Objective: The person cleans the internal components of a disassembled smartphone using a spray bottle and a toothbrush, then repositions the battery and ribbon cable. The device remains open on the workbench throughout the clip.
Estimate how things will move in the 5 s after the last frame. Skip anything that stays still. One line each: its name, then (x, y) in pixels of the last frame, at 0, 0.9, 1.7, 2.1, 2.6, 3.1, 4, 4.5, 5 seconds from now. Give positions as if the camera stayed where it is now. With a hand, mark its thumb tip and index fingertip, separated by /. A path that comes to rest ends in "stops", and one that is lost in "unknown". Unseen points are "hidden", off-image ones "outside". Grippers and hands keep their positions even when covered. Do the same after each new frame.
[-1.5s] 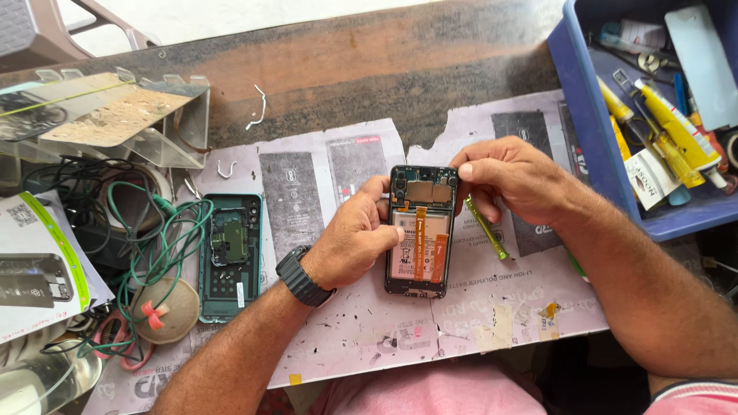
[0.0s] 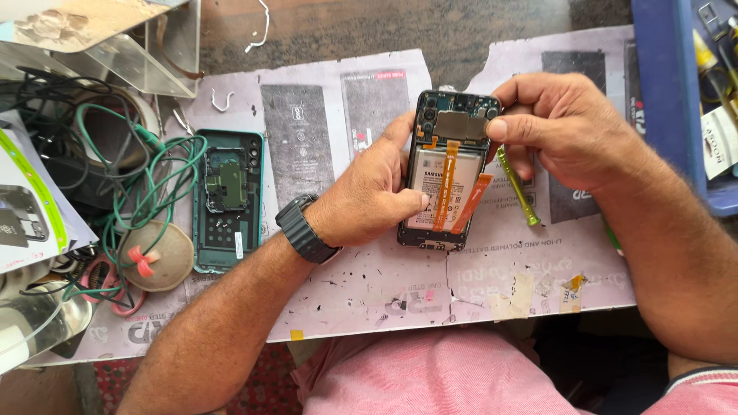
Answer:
opened smartphone with orange ribbon cables: (447, 171) (441, 154) (446, 155) stops
left hand: (421, 198)/(436, 108) (449, 190)/(435, 116) (447, 186)/(440, 121) (448, 183)/(443, 121) (449, 183)/(444, 126) (450, 182)/(446, 127) (423, 163)/(444, 118) (458, 182)/(450, 124) (456, 176)/(448, 128)
right hand: (496, 126)/(483, 120) (467, 186)/(487, 49) (468, 174)/(484, 55) (473, 163)/(482, 59) (473, 162)/(479, 60) (475, 159)/(478, 58) (492, 134)/(475, 67) (477, 163)/(474, 64) (475, 170)/(473, 66)

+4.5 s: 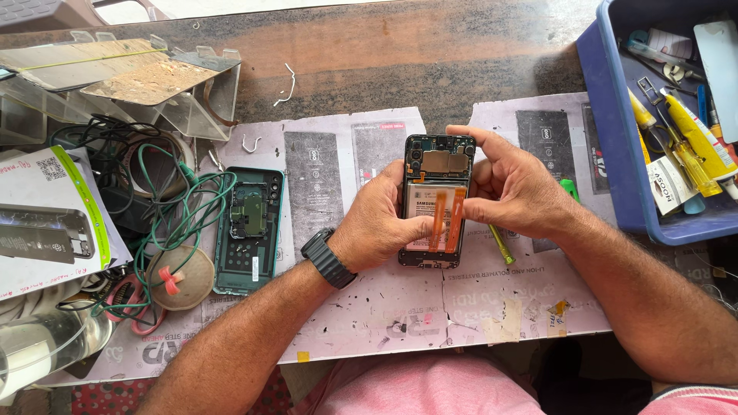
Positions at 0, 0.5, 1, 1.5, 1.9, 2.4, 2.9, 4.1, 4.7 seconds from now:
left hand: (445, 222)/(436, 176) (442, 217)/(434, 179) (428, 201)/(444, 180) (419, 194)/(447, 174) (415, 188)/(445, 174) (404, 175)/(450, 179) (409, 176)/(452, 181) (409, 179)/(451, 187) (412, 180)/(454, 187)
right hand: (460, 208)/(453, 130) (458, 213)/(452, 131) (472, 190)/(455, 138) (463, 196)/(453, 139) (463, 198)/(455, 137) (460, 204)/(455, 138) (454, 207)/(455, 139) (449, 208)/(462, 141) (451, 209)/(460, 143)

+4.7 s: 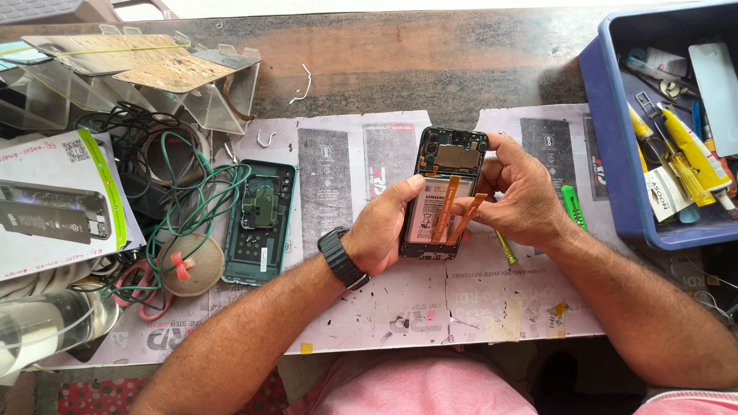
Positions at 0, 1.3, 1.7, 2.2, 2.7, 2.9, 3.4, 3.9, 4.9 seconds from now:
right hand: (454, 208)/(464, 146) (453, 207)/(462, 143) (454, 205)/(463, 142) (464, 186)/(465, 145) (465, 183)/(466, 144) (466, 184)/(466, 148) (470, 178)/(467, 143) (472, 175)/(469, 144) (467, 184)/(466, 146)

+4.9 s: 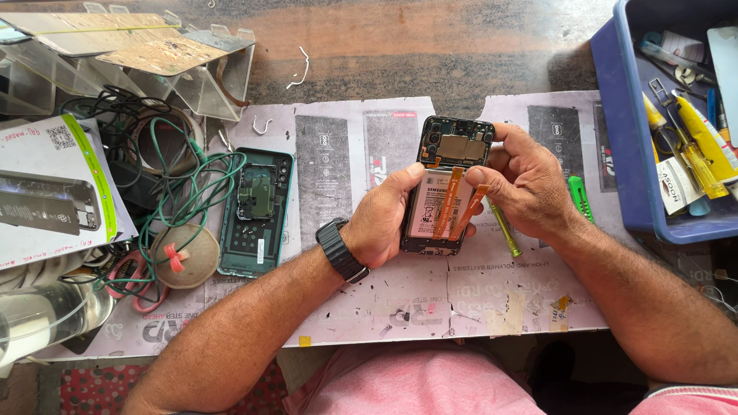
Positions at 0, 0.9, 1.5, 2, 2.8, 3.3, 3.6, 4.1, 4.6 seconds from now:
left hand: (418, 161)/(466, 172) (420, 168)/(465, 179) (418, 164)/(466, 173) (419, 163)/(466, 174) (418, 162)/(466, 173) (434, 191)/(470, 183) (450, 228)/(462, 190) stops
right hand: (472, 175)/(471, 134) (461, 193)/(469, 137) (483, 164)/(475, 134) (496, 157)/(473, 136) (507, 162)/(473, 136) (502, 180)/(470, 134) (457, 206)/(470, 133) (458, 197)/(469, 135) (459, 195)/(467, 135)

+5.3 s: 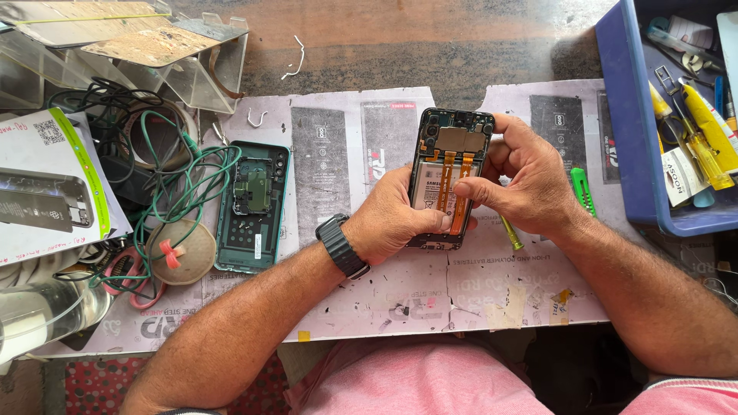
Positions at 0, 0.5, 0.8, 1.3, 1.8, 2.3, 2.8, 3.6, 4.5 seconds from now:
opened smartphone with orange ribbon cables: (449, 180) (451, 179) (441, 181) (437, 185) (437, 190) (428, 196) (443, 180) (479, 184) (429, 199)
clear spray bottle: (46, 314) (46, 314) (46, 314) (46, 314) (46, 314) (46, 314) (46, 314) (46, 314) (532, 65)
left hand: (448, 222)/(467, 182) (454, 214)/(464, 181) (450, 195)/(445, 148) (445, 187)/(445, 156) (447, 187)/(441, 159) (444, 178)/(415, 111) (444, 182)/(435, 123) (472, 158)/(452, 134) (416, 166)/(412, 117)
right hand: (460, 187)/(469, 125) (465, 187)/(470, 128) (459, 193)/(464, 134) (471, 181)/(461, 142) (501, 145)/(505, 106) (556, 116)/(547, 99) (365, 279)/(379, 272) outside (510, 83)/(593, 9)

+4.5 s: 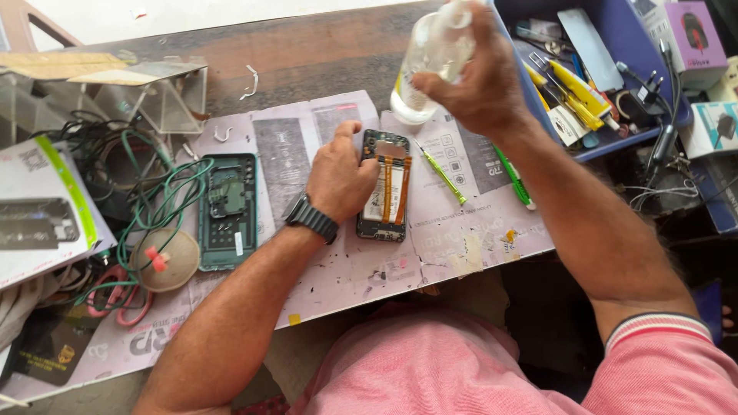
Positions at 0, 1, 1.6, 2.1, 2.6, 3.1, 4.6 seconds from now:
clear spray bottle: (431, 67) (415, 76) stops
slim lime-green screwdriver: (442, 175) (438, 168) (492, 152) (419, 155) stops
flat card with pale blue and purple sides: (590, 50) (590, 50) (590, 50) (590, 50) (590, 50) (590, 50) (615, 19)
left hand: (367, 159)/(355, 124) (371, 166)/(368, 130) (367, 168)/(362, 130) (367, 167)/(362, 129) (363, 166)/(360, 130) (363, 158)/(363, 120) (357, 159)/(351, 126)
right hand: (417, 77)/(452, 16) (448, 190)/(458, 158) (515, 167)/(521, 156) (525, 167)/(541, 159) (627, 52)/(617, 43) (603, 125)/(562, 72) (652, 22)/(646, 6)

